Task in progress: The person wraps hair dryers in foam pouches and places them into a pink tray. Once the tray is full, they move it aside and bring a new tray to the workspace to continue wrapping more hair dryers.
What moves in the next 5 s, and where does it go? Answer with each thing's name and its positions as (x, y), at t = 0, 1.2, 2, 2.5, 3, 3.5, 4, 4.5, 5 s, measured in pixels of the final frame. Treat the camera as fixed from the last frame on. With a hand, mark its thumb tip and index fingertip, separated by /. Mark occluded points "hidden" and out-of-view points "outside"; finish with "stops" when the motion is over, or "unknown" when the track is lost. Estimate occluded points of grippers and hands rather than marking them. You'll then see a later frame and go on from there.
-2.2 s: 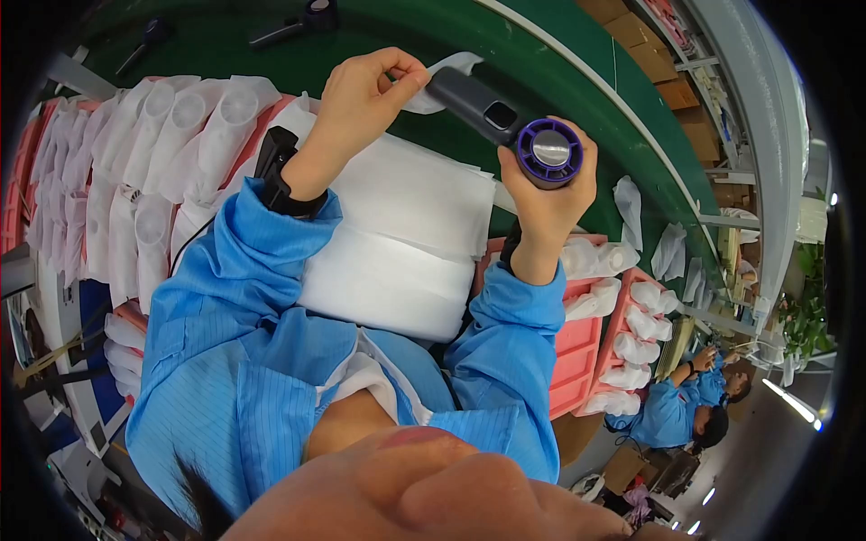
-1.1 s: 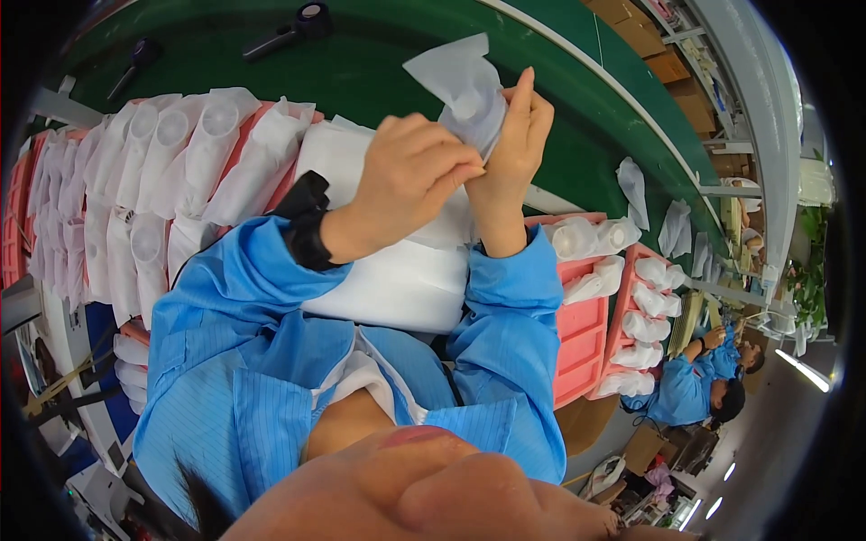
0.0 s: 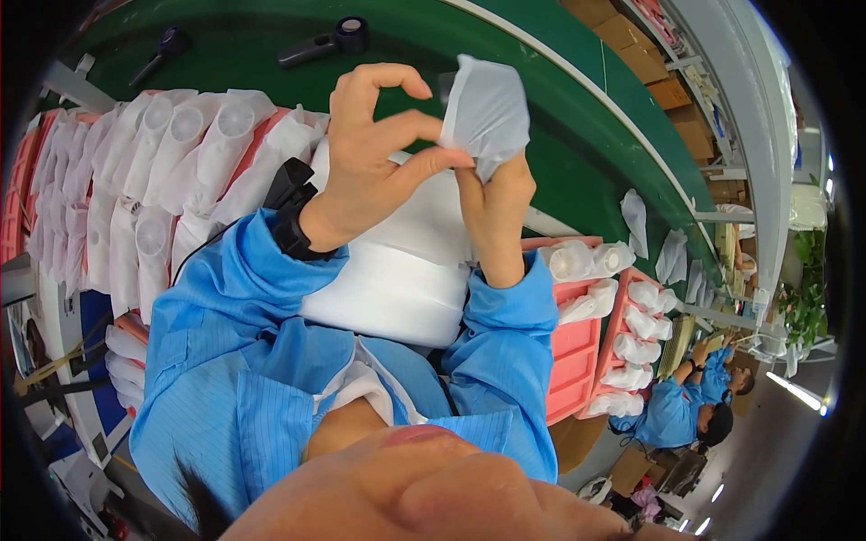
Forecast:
dark hair dryer with purple ring: (482, 119) (580, 164) stops
white foam pouch: (484, 115) (581, 167) stops
dark hair dryer with purple ring: (329, 45) (353, 52) (548, 166) (492, 148) (472, 130) (481, 128) (484, 125) (429, 117) (432, 96)
white foam pouch: hidden (384, 178) (426, 168) (431, 104) (448, 108) (448, 98) (461, 117) (446, 109) (424, 94)
left hand: (449, 143)/(434, 128) (455, 213)/(454, 200) (444, 152)/(438, 153) (437, 119)/(442, 116) (426, 102)/(414, 79) (436, 118)/(448, 117) (459, 186)/(489, 169) (440, 159)/(453, 102) (451, 141)/(429, 125)
right hand: (452, 158)/(475, 124) (375, 60)/(377, 28) (550, 208)/(581, 159) (474, 179)/(491, 126) (453, 153)/(477, 106) (463, 145)/(516, 103) (466, 145)/(507, 95) (428, 171)/(448, 123) (448, 165)/(464, 131)

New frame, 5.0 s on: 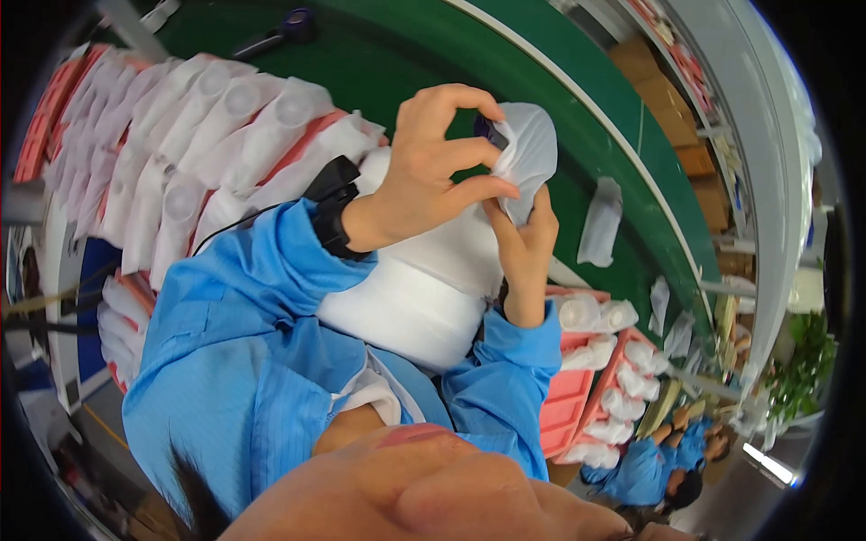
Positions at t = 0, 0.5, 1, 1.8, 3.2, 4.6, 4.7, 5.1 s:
dark hair dryer with purple ring: (517, 149) (544, 132) (589, 206) stops
white foam pouch: (524, 151) (543, 136) (588, 208) stops
dark hair dryer with purple ring: (280, 34) (280, 34) (367, 38) (603, 230) (530, 193) (507, 196) (496, 197) (503, 197)
white foam pouch: hidden hidden hidden (433, 212) (495, 154) (508, 153) (505, 150) (497, 154)
left hand: (506, 185)/(490, 166) (442, 41)/(421, 18) (377, 58)/(368, 36) (484, 248)/(480, 233) (499, 216)/(512, 206) (512, 197)/(522, 162) (503, 190)/(517, 158) (506, 207)/(524, 170)
right hand: (490, 204)/(511, 174) (523, 185)/(530, 168) (507, 181)/(539, 149) (558, 222)/(614, 206) (500, 200)/(533, 160) (488, 197)/(521, 160) (484, 196)/(517, 164) (487, 199)/(522, 167)

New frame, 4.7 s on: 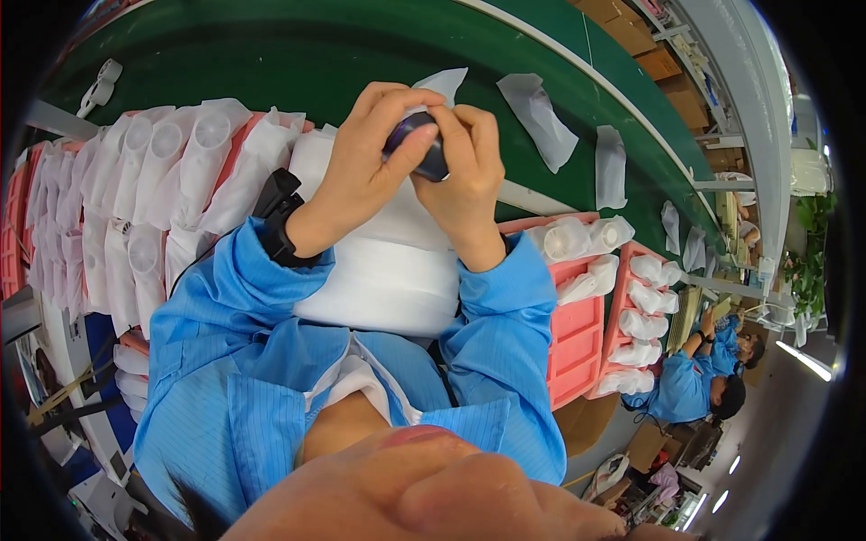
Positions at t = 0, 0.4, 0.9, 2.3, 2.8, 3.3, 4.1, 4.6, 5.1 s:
dark hair dryer with purple ring: (421, 143) (431, 142) (437, 136) (437, 100) (444, 91) (461, 95) stops
white foam pouch: (433, 95) (425, 101) (436, 90) (438, 95) (446, 97) (460, 100) stops
white hair dryer: (101, 88) (101, 88) (101, 88) (101, 88) (101, 88) (136, 77) (190, 68) (248, 63) (481, 106)
white hair dryer: hidden hidden hidden (95, 109) (95, 109) hidden hidden (297, 84) (304, 84)
left hand: (429, 134)/(434, 96) (437, 151)/(444, 106) (415, 115)/(412, 96) (403, 132)/(377, 81) (373, 15)/(361, 12) (133, 64)/(121, 64) (206, 56)/(193, 43) (355, 61)/(340, 24) (412, 183)/(405, 158)
right hand: (422, 148)/(438, 103) (425, 150)/(445, 105) (434, 142)/(453, 94) (421, 150)/(431, 115) (444, 130)/(454, 105) (434, 136)/(442, 102) (413, 138)/(417, 92) (355, 138)/(376, 88) (475, 108)/(516, 80)

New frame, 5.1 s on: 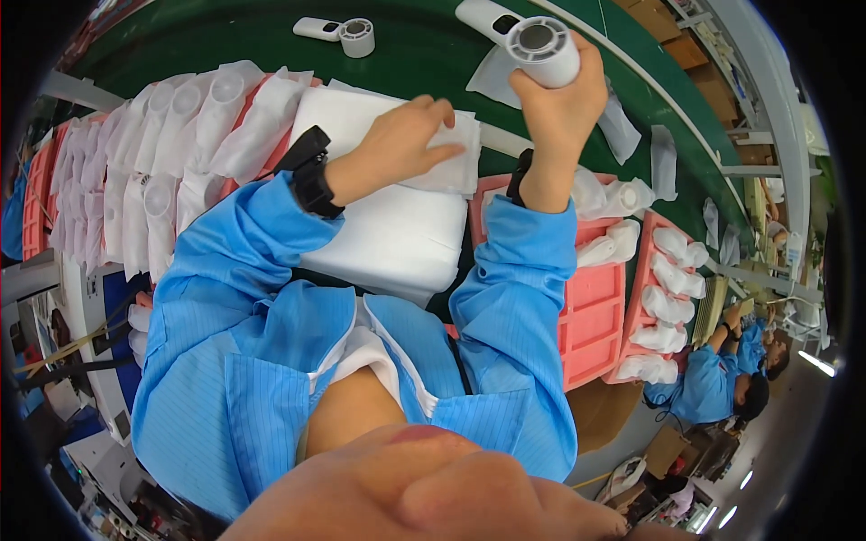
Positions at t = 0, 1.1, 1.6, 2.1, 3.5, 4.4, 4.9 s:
white hair dryer: (518, 37) (524, 76) (536, 91) (446, 67) (412, 53) (395, 58) (375, 91)
white foam pouch: (386, 135) (386, 135) (420, 148) (399, 51) (415, 50) (400, 61) (382, 83)
left hand: (451, 139)/(445, 114) (444, 142)/(429, 135) (440, 126)/(427, 127) (377, 44)/(384, 49) (396, 80)/(380, 22) (385, 36)/(369, 33) (450, 142)/(439, 73)
right hand: (515, 63)/(554, 37) (544, 116)/(566, 69) (554, 129)/(572, 83) (448, 104)/(463, 53) (402, 114)/(415, 58) (431, 106)/(428, 81) (463, 155)/(468, 102)

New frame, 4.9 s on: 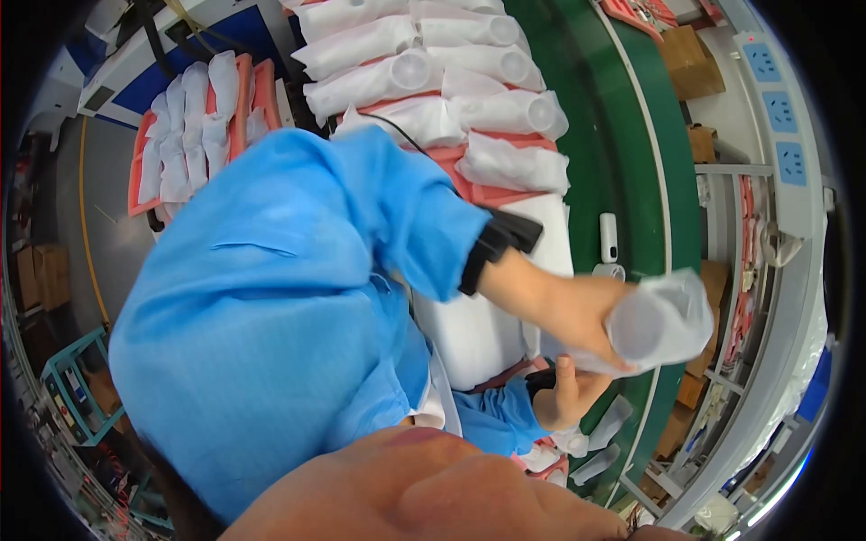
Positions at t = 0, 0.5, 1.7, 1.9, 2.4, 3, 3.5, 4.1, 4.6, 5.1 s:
white hair dryer: (643, 325) (320, 126) (404, 151) (414, 167) (432, 183) (423, 186) (434, 187) (518, 174) (536, 185) (496, 512)
white foam pouch: (647, 325) (319, 131) (400, 151) (411, 169) (432, 183) (418, 188) (429, 188) (514, 178) (532, 189) (491, 511)
pink foam tray: (447, 101) (447, 101) (447, 101) (447, 101) (447, 101) (422, 102) (431, 99) (458, 100) (470, 90) (540, 421)
left hand: (621, 374)/(647, 333) (353, 148)/(356, 107) (393, 174)/(412, 129) (401, 189)/(426, 134) (412, 206)/(447, 158) (275, 26)/(266, 20) (302, 20)/(312, 20) (346, 23)/(356, 38) outside (595, 299)/(598, 303)
right hand: (583, 354)/(614, 333) (602, 339)/(621, 314) (579, 294)/(593, 276) (578, 306)/(591, 285) (519, 283)/(529, 248) (426, 228)/(440, 207) (464, 189)/(461, 184) (541, 178)/(536, 172) (567, 193)/(575, 186) (510, 517)/(531, 510)

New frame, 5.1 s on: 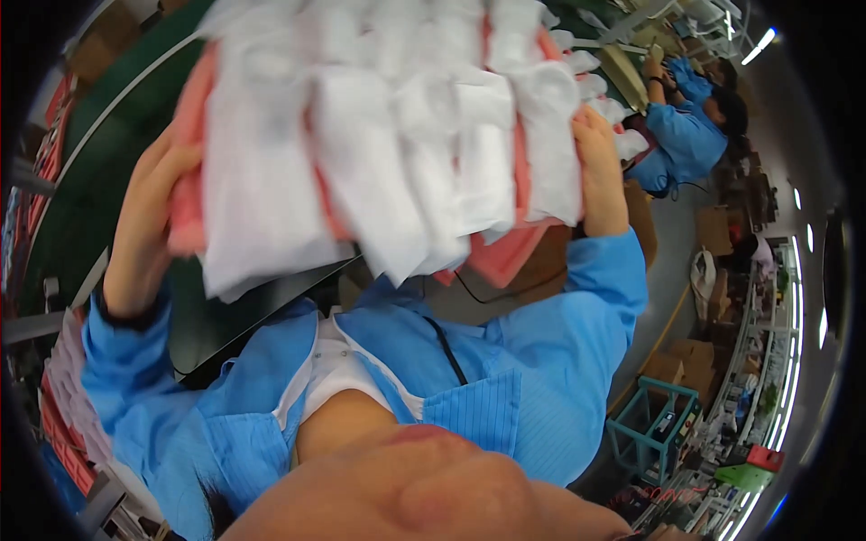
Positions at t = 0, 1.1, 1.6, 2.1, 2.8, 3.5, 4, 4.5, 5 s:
white hair dryer: (548, 135) (619, 162) (612, 159) hidden hidden hidden hidden hidden hidden
white foam pouch: (548, 141) (617, 165) (611, 160) hidden hidden hidden hidden hidden hidden
white hair dryer: (278, 54) (278, 54) (287, 44) (244, 60) (17, 307) (100, 158) (111, 355) (125, 430) (138, 366)
pink foam tray: (386, 115) (563, 96) stops
pink foam tray: hidden hidden hidden (488, 260) (448, 233) (487, 276) (587, 207) (163, 232) (135, 307)
left hand: (202, 136)/(226, 113) (512, 34)/(506, 26) (266, 52)/(273, 25) (243, 55)/(249, 49) (31, 247)/(33, 233) (129, 150)/(133, 130) (105, 339)/(92, 311) (131, 424)/(115, 411) (148, 364)/(137, 360)
right hand: (554, 118)/(546, 93) (634, 161)/(628, 158) (626, 173)/(634, 177) (512, 300)/(512, 301) (408, 245)/(403, 247) (479, 331)/(477, 323) (582, 306)/(580, 284) (222, 145)/(217, 144) (176, 280)/(174, 272)

